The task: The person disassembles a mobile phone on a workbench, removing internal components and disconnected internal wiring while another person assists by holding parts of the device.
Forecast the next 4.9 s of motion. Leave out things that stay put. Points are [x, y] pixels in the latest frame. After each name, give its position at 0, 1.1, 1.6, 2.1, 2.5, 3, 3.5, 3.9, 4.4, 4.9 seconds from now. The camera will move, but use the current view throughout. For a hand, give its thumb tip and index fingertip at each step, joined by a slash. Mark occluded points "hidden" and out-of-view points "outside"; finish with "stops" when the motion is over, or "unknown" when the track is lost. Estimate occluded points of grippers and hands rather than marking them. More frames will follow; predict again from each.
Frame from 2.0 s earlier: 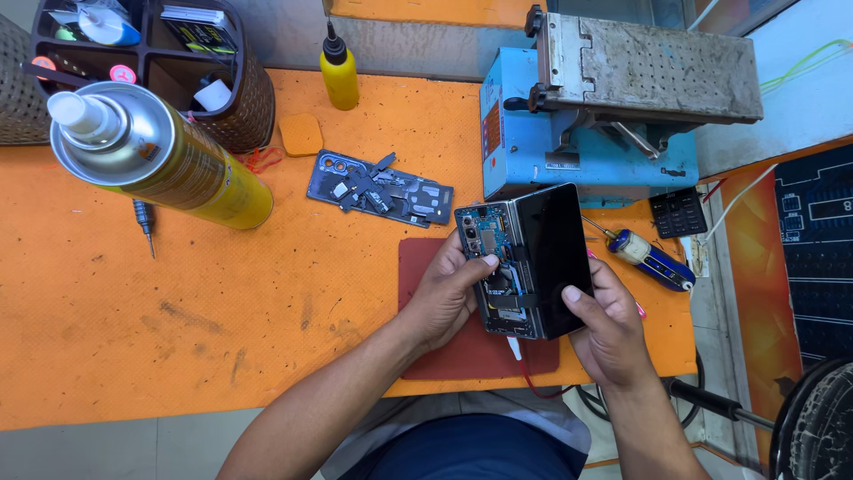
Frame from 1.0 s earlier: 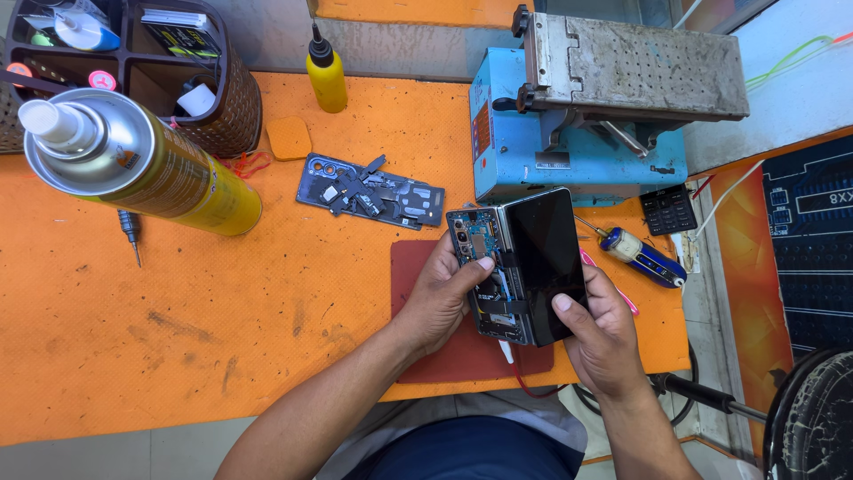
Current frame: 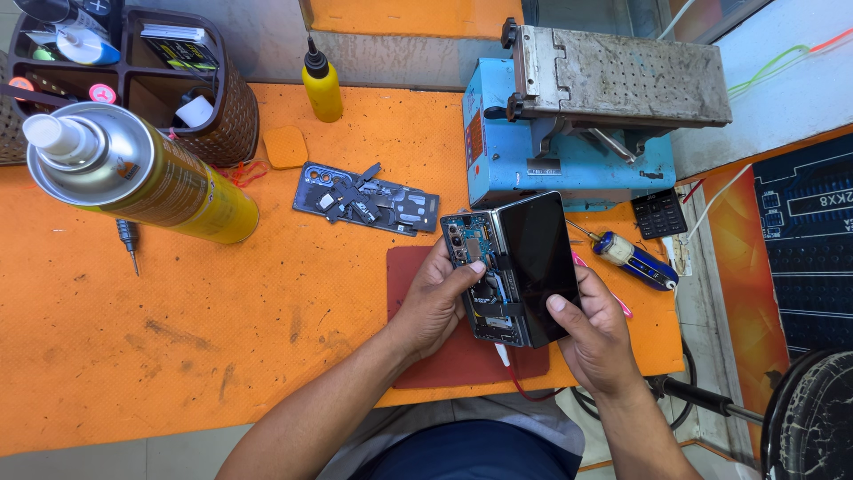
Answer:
opened foldable phone with exposed circuitry: [501, 273] [499, 274] [498, 273] [503, 275] [496, 277] [484, 277] [468, 277] [466, 275] [463, 275] [484, 289]
black phone display panel: [540, 267] [537, 271] [535, 269] [539, 275] [531, 277] [519, 278] [499, 281] [495, 282] [492, 283] [509, 298]
left hand: [484, 264]/[484, 235] [485, 257]/[488, 228] [490, 256]/[497, 227] [498, 256]/[501, 235] [493, 257]/[496, 234] [486, 265]/[467, 224] [492, 246]/[444, 217] [499, 246]/[451, 225] [498, 240]/[455, 226] [489, 259]/[454, 231]
right hand: [555, 298]/[546, 265] [547, 301]/[542, 258] [542, 292]/[536, 263] [541, 293]/[544, 253] [540, 292]/[530, 263] [526, 299]/[528, 269] [503, 307]/[499, 278] [509, 301]/[491, 288] [515, 302]/[502, 292] [521, 305]/[503, 291]

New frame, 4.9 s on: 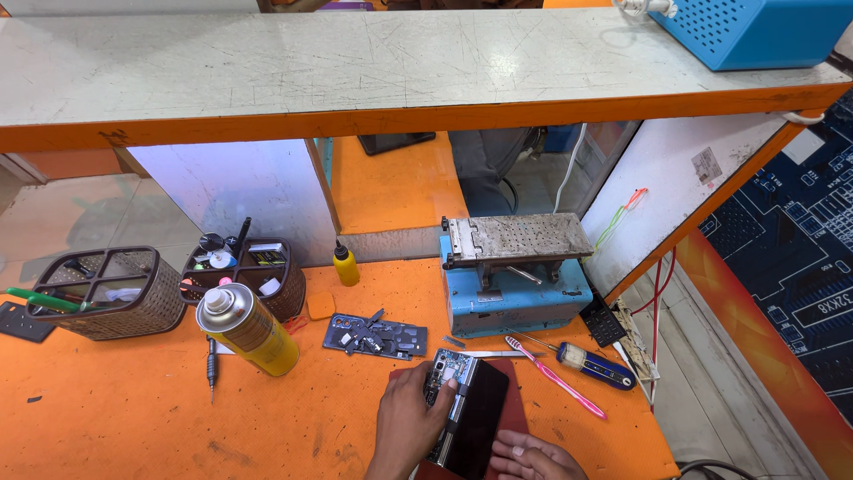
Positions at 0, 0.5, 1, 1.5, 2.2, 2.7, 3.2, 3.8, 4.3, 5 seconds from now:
left hand: [451, 381]/[427, 366] [438, 465]/[421, 432] outside/[446, 452] outside/[448, 465] [452, 474]/[445, 470] [447, 469]/[444, 462] [444, 470]/[444, 458] [460, 463]/[463, 454] [466, 466]/[463, 460] [458, 468]/[461, 458]
right hand: [520, 447]/[506, 437] [529, 416]/[524, 399] [490, 393]/[489, 369] [491, 387]/[488, 370] [499, 392]/[492, 373] [508, 388]/[499, 370] [504, 391]/[494, 373] stops

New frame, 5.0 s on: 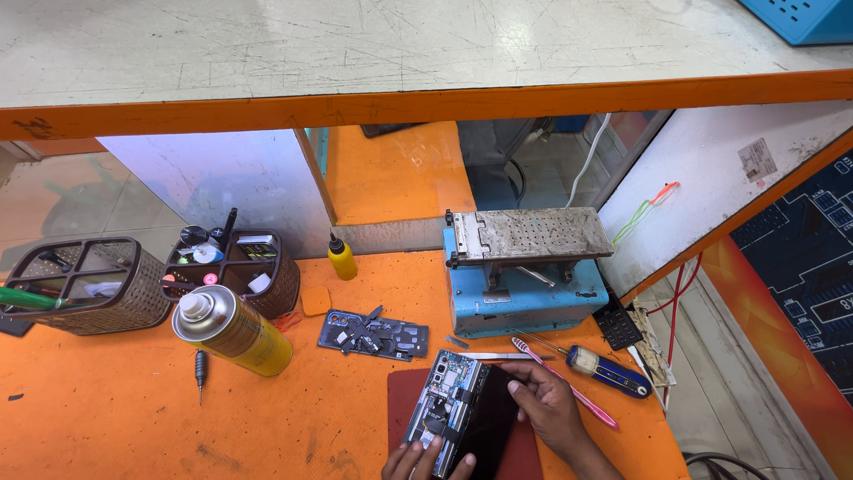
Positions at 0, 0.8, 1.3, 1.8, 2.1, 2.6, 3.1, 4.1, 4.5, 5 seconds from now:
left hand: [463, 461]/[466, 453] [458, 459]/[461, 452] [447, 444]/[450, 428] [450, 447]/[454, 434] [450, 448]/[455, 434] [450, 451]/[453, 436] [449, 453]/[451, 436] [452, 473]/[452, 460] [448, 467]/[449, 463] [456, 471]/[456, 462]

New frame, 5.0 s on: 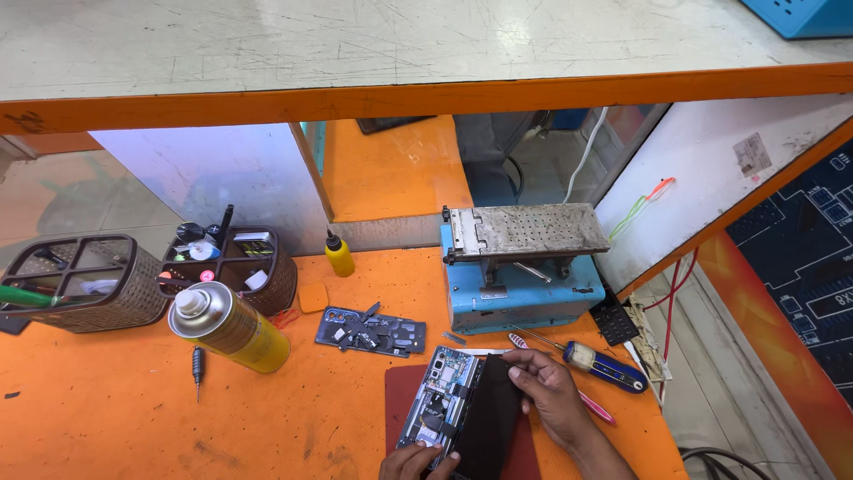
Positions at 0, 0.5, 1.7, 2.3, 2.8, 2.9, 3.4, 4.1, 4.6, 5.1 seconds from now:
black phone display panel: [489, 417] [491, 417] [492, 429] [516, 417] [491, 430] [487, 429] [478, 431] stops
left hand: [454, 463]/[453, 454] [452, 461]/[451, 449] outside/[430, 453] outside/[430, 449] outside/[428, 452] outside/[429, 452] outside/[430, 452] outside/[433, 452] stops
right hand: [514, 371]/[504, 360] [514, 371]/[505, 359] [524, 386]/[511, 370] [545, 379]/[533, 362] [528, 394]/[518, 378] [523, 390]/[513, 375] [511, 388]/[498, 374] [513, 393]/[503, 375] stops

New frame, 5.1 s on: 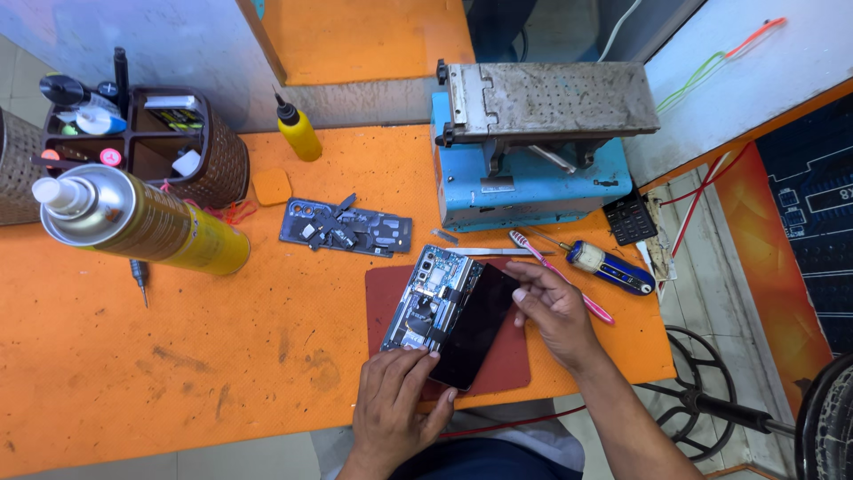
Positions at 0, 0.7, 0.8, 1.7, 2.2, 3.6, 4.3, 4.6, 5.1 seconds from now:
black phone display panel: [476, 327] [477, 324] [476, 324] [472, 325] [480, 327] [512, 329] stops
left hand: [451, 390]/[432, 354] [452, 387]/[433, 352] [451, 387]/[433, 352] [446, 386]/[426, 351] [448, 389]/[424, 350] [493, 368]/[459, 323] stops
right hand: [518, 294]/[508, 268] [523, 292]/[513, 267] [521, 292]/[513, 265] [505, 296]/[500, 263] [516, 289]/[506, 269] [475, 296]/[477, 285] [473, 297]/[470, 285] [475, 299]/[478, 285] [483, 287]/[483, 257]

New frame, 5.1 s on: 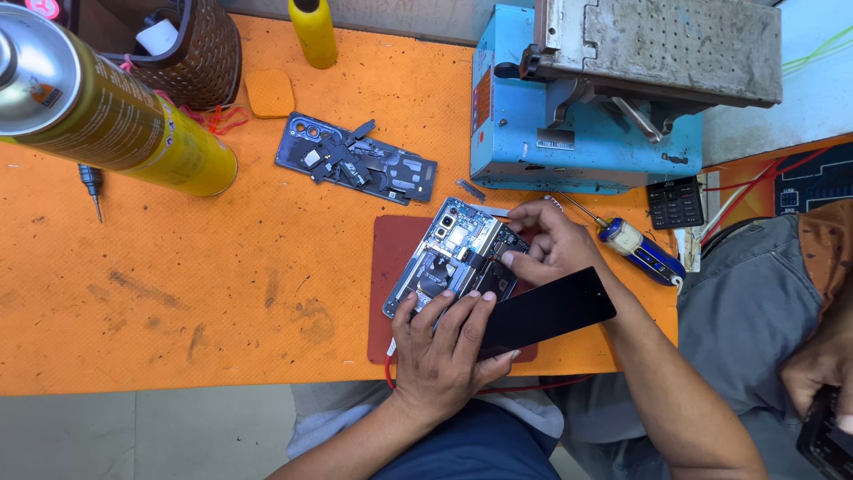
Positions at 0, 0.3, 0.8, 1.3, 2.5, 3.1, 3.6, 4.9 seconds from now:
opened foldable phone with exposed circuitry: [457, 260] [457, 259] [456, 260] [456, 260] [441, 268] stops
right hand: [511, 256]/[515, 222] [504, 255]/[503, 212] [502, 255]/[501, 210] [500, 253]/[499, 212] [466, 253]/[459, 243] [460, 251]/[451, 246] [463, 252]/[455, 244] [467, 248]/[447, 244]

